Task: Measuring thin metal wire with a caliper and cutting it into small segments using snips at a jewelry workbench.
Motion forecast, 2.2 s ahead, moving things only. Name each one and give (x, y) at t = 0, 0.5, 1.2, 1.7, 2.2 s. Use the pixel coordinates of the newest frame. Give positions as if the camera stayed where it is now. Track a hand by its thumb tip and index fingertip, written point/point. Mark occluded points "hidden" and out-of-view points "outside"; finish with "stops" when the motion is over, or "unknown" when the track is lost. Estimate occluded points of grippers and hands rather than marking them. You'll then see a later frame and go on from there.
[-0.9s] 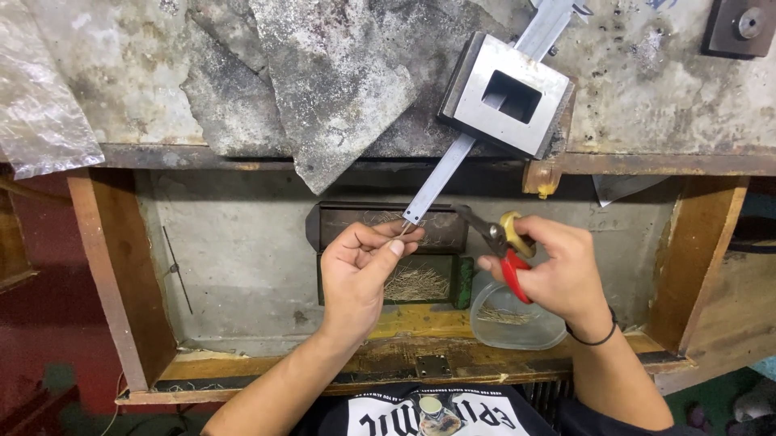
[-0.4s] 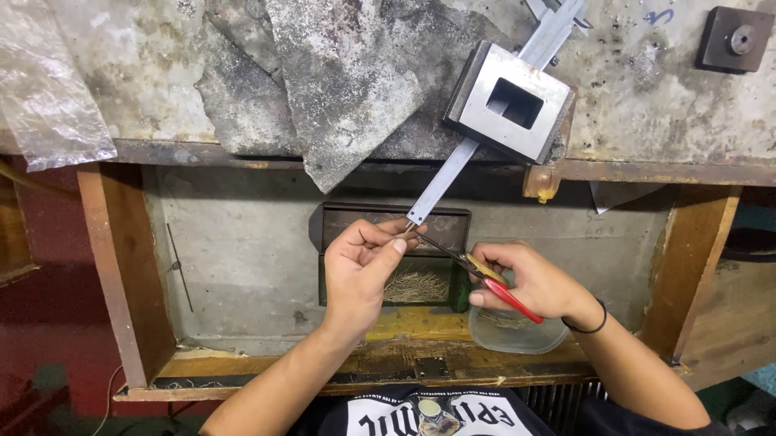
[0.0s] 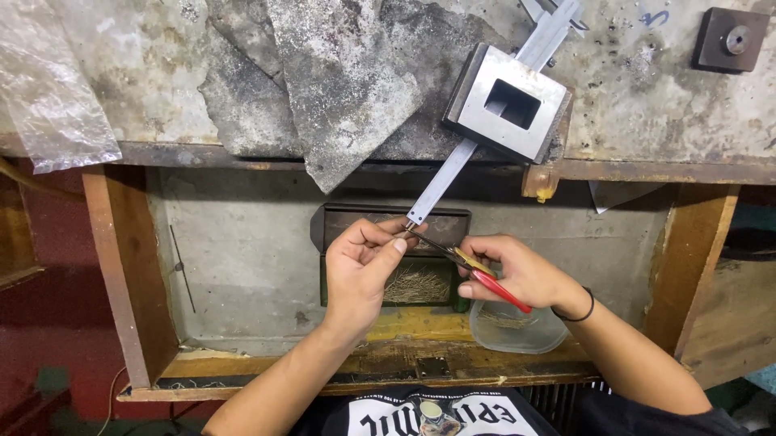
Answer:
red and yellow handled snips: (461, 260) (454, 257) (451, 258) (445, 275) (457, 278)
thin metal wire: (405, 233) (404, 233) (403, 233) (398, 255) (397, 262)
left hand: (405, 241)/(396, 244) (403, 241)/(394, 244) (402, 242)/(392, 245) (400, 261)/(387, 265) (389, 272)/(379, 278)
right hand: (456, 292)/(466, 277) (447, 289)/(458, 274) (443, 289)/(459, 280) (449, 305)/(464, 298) (463, 301)/(485, 295)

